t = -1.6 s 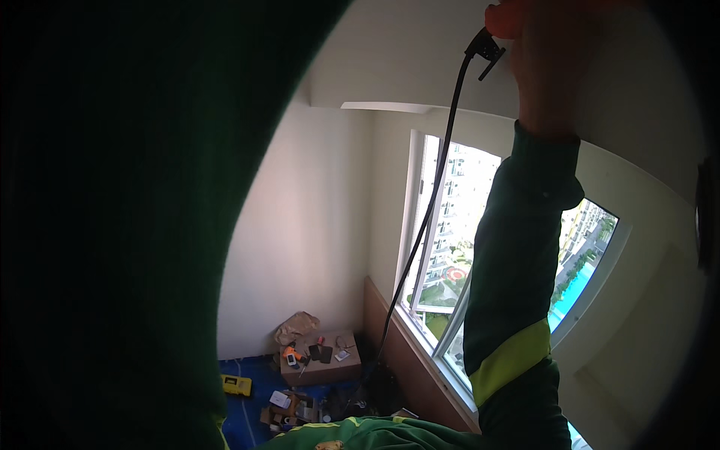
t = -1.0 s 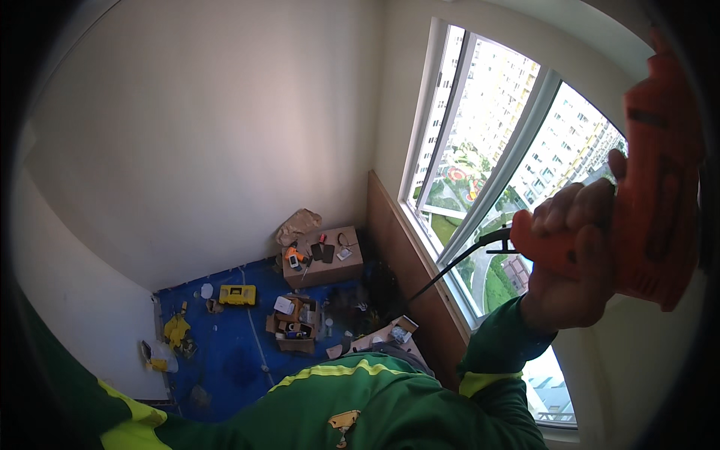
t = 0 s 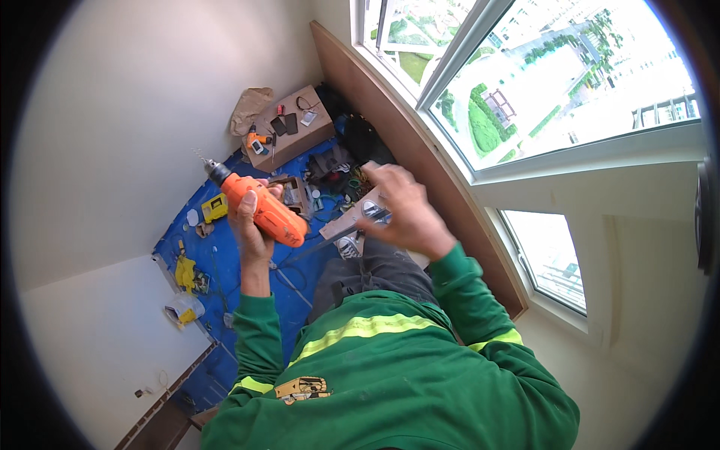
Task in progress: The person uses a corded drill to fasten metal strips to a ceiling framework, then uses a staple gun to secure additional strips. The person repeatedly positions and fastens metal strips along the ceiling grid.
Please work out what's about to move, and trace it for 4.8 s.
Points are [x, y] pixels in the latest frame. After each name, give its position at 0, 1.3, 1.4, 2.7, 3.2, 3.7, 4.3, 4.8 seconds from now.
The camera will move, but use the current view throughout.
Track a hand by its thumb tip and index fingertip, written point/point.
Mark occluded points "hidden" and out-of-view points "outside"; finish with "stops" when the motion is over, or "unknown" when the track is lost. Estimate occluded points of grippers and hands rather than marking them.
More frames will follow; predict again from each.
orange corded drill: [261, 206] [309, 223] [315, 221] [369, 218] stops
left hand: [248, 193]/[253, 180] [329, 235]/[330, 216] [333, 233]/[334, 216] [365, 206]/[358, 202] [414, 248]/[416, 255] [417, 270]/[413, 269] [416, 268]/[412, 266] [410, 257]/[406, 254]
right hand: [376, 214]/[378, 164] [587, 179]/[602, 159] [515, 224]/[530, 201] [393, 197]/[391, 194] [393, 195]/[392, 193] [396, 194]/[396, 192] [395, 196]/[395, 194] [400, 188]/[401, 186]

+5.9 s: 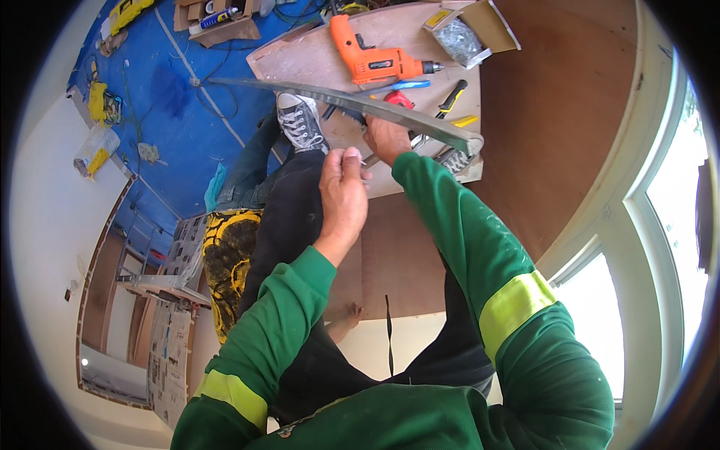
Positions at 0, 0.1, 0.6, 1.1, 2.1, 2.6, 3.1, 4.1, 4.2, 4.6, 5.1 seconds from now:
blue-handled rivet gun: [354, 112] [353, 128] [378, 210] outside hidden hidden hidden hidden hidden hidden hidden
left hand: [353, 148]/[362, 158] [351, 145]/[360, 154] [288, 214]/[303, 210] outside unknown
right hand: [369, 131]/[371, 124] [370, 146]/[367, 136] [366, 228]/[375, 221] [482, 445]/[484, 433] unknown

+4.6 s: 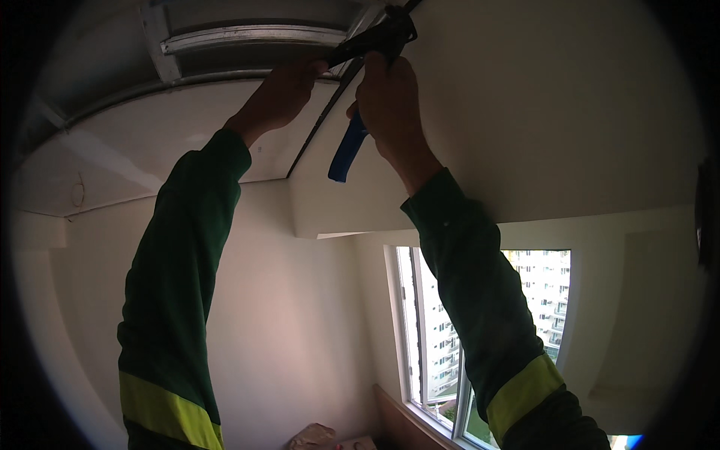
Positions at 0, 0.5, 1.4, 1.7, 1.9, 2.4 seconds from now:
left hand: [311, 77]/[321, 72] [314, 71]/[320, 74] [318, 66]/[315, 74] [320, 62]/[320, 58] [306, 7]/[327, 5] outside
right hand: [370, 56]/[365, 75] [367, 61]/[367, 76] [364, 60]/[361, 79] [345, 65]/[356, 71] [351, 66]/[355, 72] [360, 64]/[365, 69]

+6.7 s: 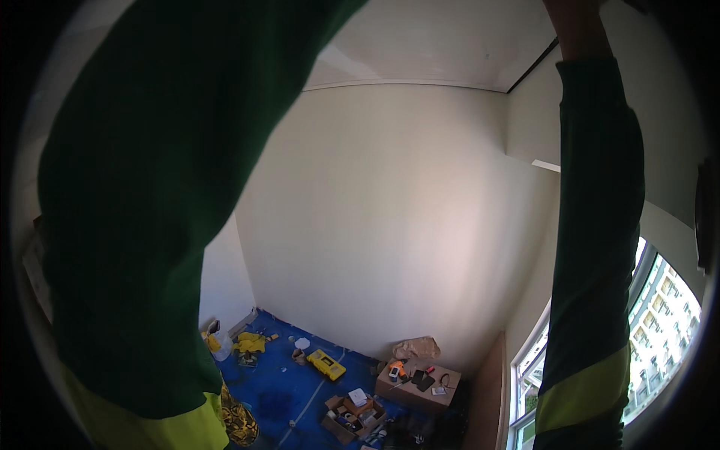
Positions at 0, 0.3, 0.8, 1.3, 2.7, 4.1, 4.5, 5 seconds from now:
left hand: outside [500, 282]/[492, 185] outside/[429, 433] outside/[424, 440] outside [411, 369]/[418, 267] [439, 330]/[468, 233] [468, 424]/[467, 420]

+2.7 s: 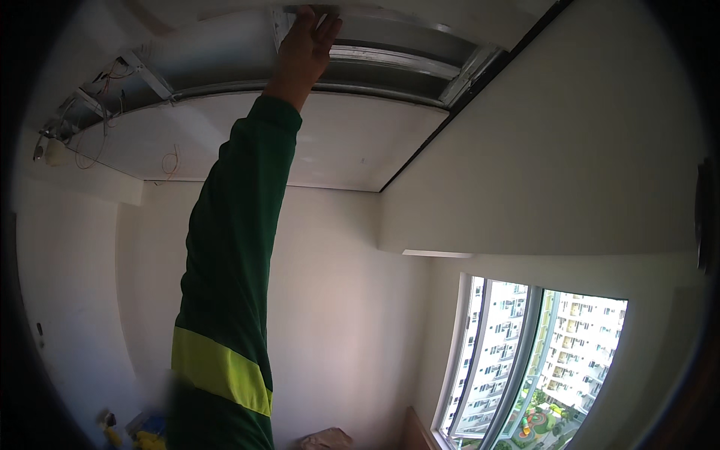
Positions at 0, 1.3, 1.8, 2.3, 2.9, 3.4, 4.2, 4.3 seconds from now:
left hand: [302, 9]/[312, 4] [318, 410]/[302, 325] [332, 384]/[340, 307] outside outside outside outside outside

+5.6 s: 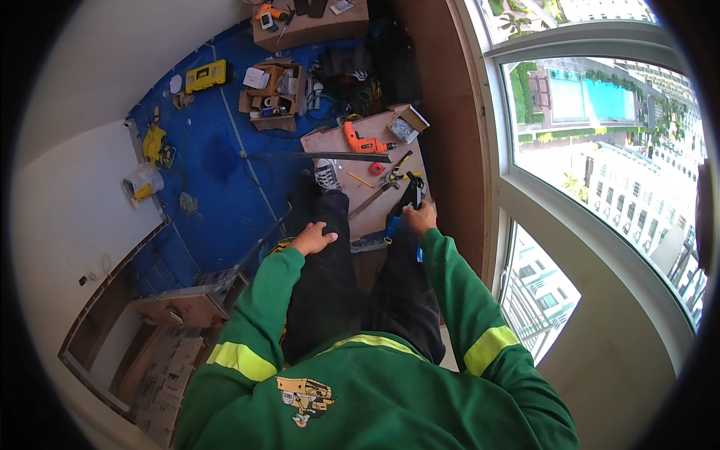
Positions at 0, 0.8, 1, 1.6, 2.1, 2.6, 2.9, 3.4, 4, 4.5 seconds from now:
orange corded drill: [364, 143] [364, 143] [364, 143] [364, 143] [371, 138] [367, 135] [346, 232] outside hidden hidden
blue-handled rivet gun: [409, 202] [381, 188] [381, 185] [381, 182] [381, 182] [381, 182] hidden hidden hidden hidden
left hand: [338, 238]/[324, 225] [331, 240]/[317, 226] [331, 240]/[318, 226] [333, 238]/[321, 227] [341, 239]/[327, 230] [368, 206]/[345, 179] [391, 219]/[341, 171] outside/[125, 435] unknown
right hand: [405, 208]/[416, 205] [381, 191]/[379, 188] [385, 187]/[387, 178] [384, 143]/[381, 148] [383, 136]/[383, 135] [387, 129]/[388, 123] [349, 217]/[357, 189] [258, 433]/[185, 420] unknown

